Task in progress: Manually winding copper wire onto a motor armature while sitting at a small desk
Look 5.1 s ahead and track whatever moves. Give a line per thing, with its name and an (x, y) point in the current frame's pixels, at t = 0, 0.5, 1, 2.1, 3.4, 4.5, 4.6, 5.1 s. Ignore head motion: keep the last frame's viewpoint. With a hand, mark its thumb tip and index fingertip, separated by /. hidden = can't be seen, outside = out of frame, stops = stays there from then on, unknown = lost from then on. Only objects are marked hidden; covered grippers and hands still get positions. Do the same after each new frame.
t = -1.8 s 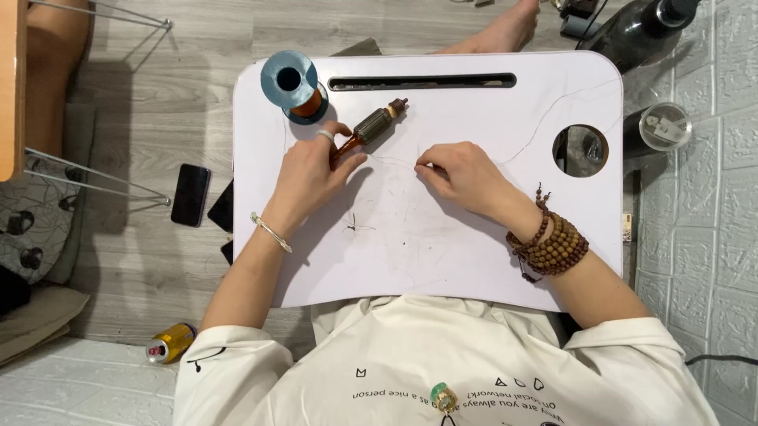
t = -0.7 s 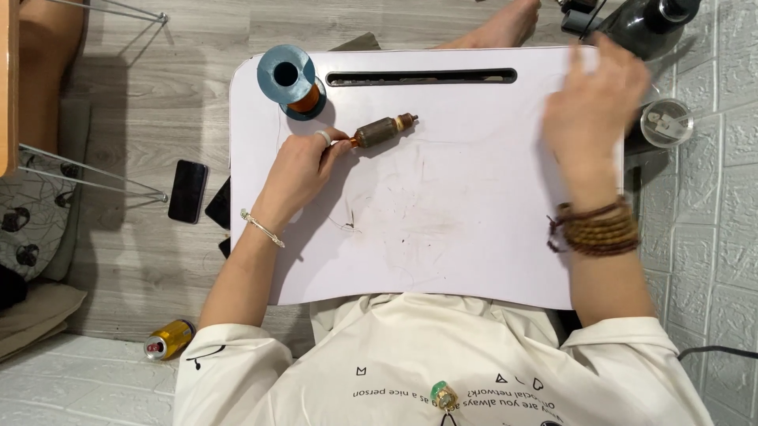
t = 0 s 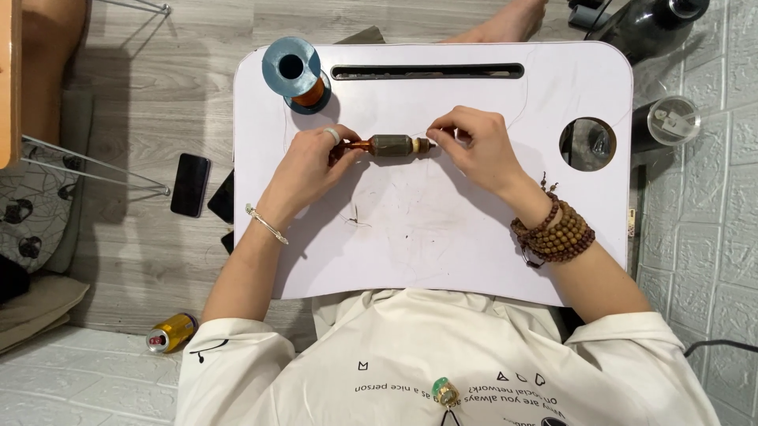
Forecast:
motor armature: (391, 146) (398, 152) (398, 161) (398, 168) (430, 154) (406, 161) stops
thin copper wire strand: (430, 133) (429, 130) (456, 129) (493, 114) (496, 104) (523, 91) (496, 108) (450, 139)
left hand: (358, 153)/(358, 141) (359, 162)/(362, 151) (364, 153)/(365, 152) (401, 184)/(417, 162) (435, 163)/(456, 147) (428, 176)/(432, 171) (426, 175)/(429, 168) (428, 171)/(426, 156)
right hand: (431, 131)/(429, 130) (434, 129)/(428, 129) (464, 130)/(463, 131) (553, 81)/(554, 88) (512, 84)/(511, 89) (595, 54)/(596, 61) (544, 122)/(552, 80) (456, 149)/(446, 145)

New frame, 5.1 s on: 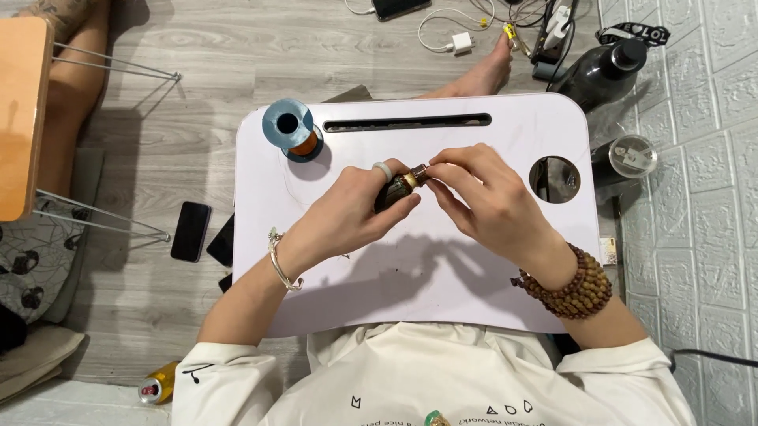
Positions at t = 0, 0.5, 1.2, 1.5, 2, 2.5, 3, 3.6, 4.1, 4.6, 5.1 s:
motor armature: (394, 192) (403, 191) (396, 196) (386, 201) (379, 206) (367, 205) (352, 209) (342, 206) (332, 212) (290, 204) (268, 205)
thin copper wire strand: (429, 169) (440, 173) (474, 152) (458, 161) (478, 150) (495, 145) (502, 153) (504, 164) hidden hidden hidden
left hand: (412, 195)/(411, 185) (419, 196)/(416, 181) (413, 197)/(408, 180) (406, 204)/(401, 185) (398, 208)/(394, 189) (385, 215)/(385, 200) (370, 214)/(368, 204) (363, 215)/(363, 215) (345, 218)/(345, 231) (305, 209)/(303, 224) (281, 212)/(284, 220)
right hand: (434, 176)/(425, 172) (444, 175)/(445, 181) (512, 129)/(514, 133) (503, 139)/(509, 140) (559, 108)/(568, 110) (626, 84)/(632, 86) (670, 84)/(676, 85) (718, 96)/(716, 96) unknown

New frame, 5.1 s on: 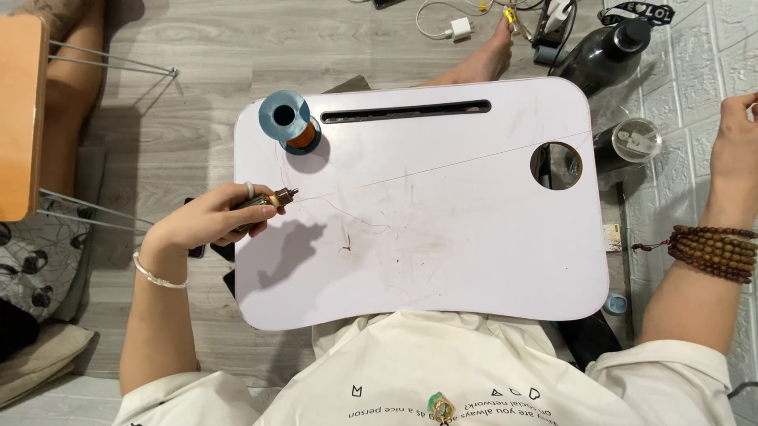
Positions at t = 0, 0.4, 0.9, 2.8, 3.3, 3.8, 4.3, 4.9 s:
motor armature: (258, 205) (229, 209) (200, 222) (156, 241) (151, 238) (135, 244) (132, 242) (316, 187)
thin copper wire strand: hidden (484, 155) (466, 156) hidden hidden (453, 167) (452, 160) (410, 171)
left hand: (271, 211)/(274, 219) (241, 211)/(250, 216) (209, 217)/(218, 226) (161, 235)/(177, 229) (155, 231)/(168, 230) (140, 234)/(153, 233) (136, 233)/(152, 230) (333, 196)/(338, 198)

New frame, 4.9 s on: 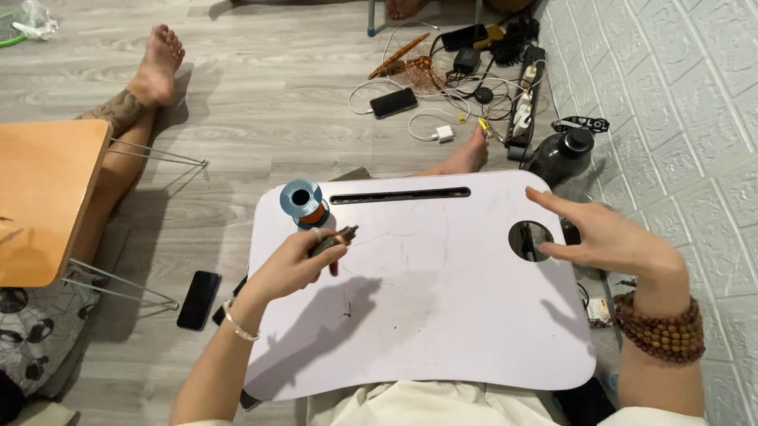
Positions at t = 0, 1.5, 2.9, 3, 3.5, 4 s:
motor armature: (328, 244) (394, 240) (387, 243) (388, 245) (391, 247) (390, 250)
thin copper wire strand: (409, 233) (433, 227) (420, 244) (423, 244) (425, 238) (431, 238)
left hand: (342, 251)/(345, 254) (401, 242)/(409, 248) (395, 250)/(401, 255) (395, 251)/(401, 256) (399, 254)/(402, 258) (399, 257)/(404, 258)
right hand: (546, 252)/(532, 192) (439, 225)/(437, 228) (420, 248)/(421, 244) (424, 244)/(426, 245) (430, 240)/(431, 244) (435, 240)/(436, 245)

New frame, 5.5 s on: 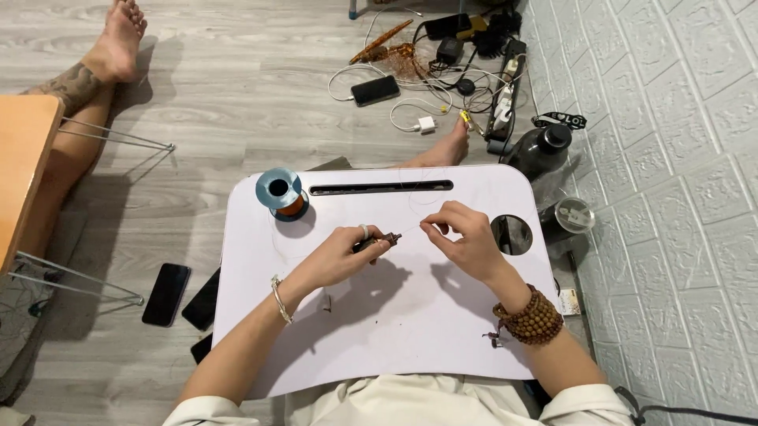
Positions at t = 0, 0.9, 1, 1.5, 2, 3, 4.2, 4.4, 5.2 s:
thin copper wire strand: (419, 225) (396, 229) (398, 232) (397, 247) (398, 240) (404, 219) (406, 228) (405, 229) (396, 217)
right hand: (426, 224)/(425, 225) (400, 249)/(389, 228) (401, 248)/(395, 234) (401, 250)/(402, 251) (403, 244)/(404, 245) (415, 229)/(416, 230) (416, 235)/(417, 237) (414, 238)/(417, 239) (408, 245)/(403, 238)

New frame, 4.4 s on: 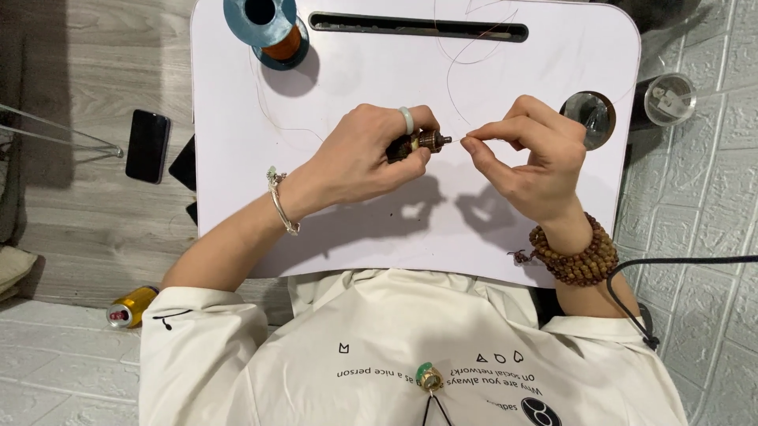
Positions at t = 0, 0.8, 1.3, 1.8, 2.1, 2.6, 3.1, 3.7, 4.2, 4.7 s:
motor armature: (406, 146) (409, 142) (405, 156) (408, 152) (407, 154) (409, 148) (405, 153) (411, 164) (408, 163) (409, 153)
thin copper wire strand: (457, 116) (447, 96) (455, 121) (454, 110) (456, 114) (463, 108) (461, 113) (470, 113) (458, 152) (465, 106)
left hand: (426, 150)/(433, 145) (433, 149)/(427, 139) (425, 164)/(419, 157) (428, 157)/(426, 152) (428, 156)/(428, 152) (422, 154)/(430, 153) (420, 159)/(434, 152) (429, 171)/(435, 162) (428, 168)/(430, 162) (436, 132)/(440, 162)
right hand: (468, 132)/(472, 135) (458, 142)/(454, 133) (449, 156)/(447, 158) (456, 143)/(462, 150) (462, 134)/(470, 138) (468, 132)/(474, 137) (469, 143)/(474, 146) (471, 143)/(472, 143) (461, 150)/(457, 143) (470, 123)/(473, 124)

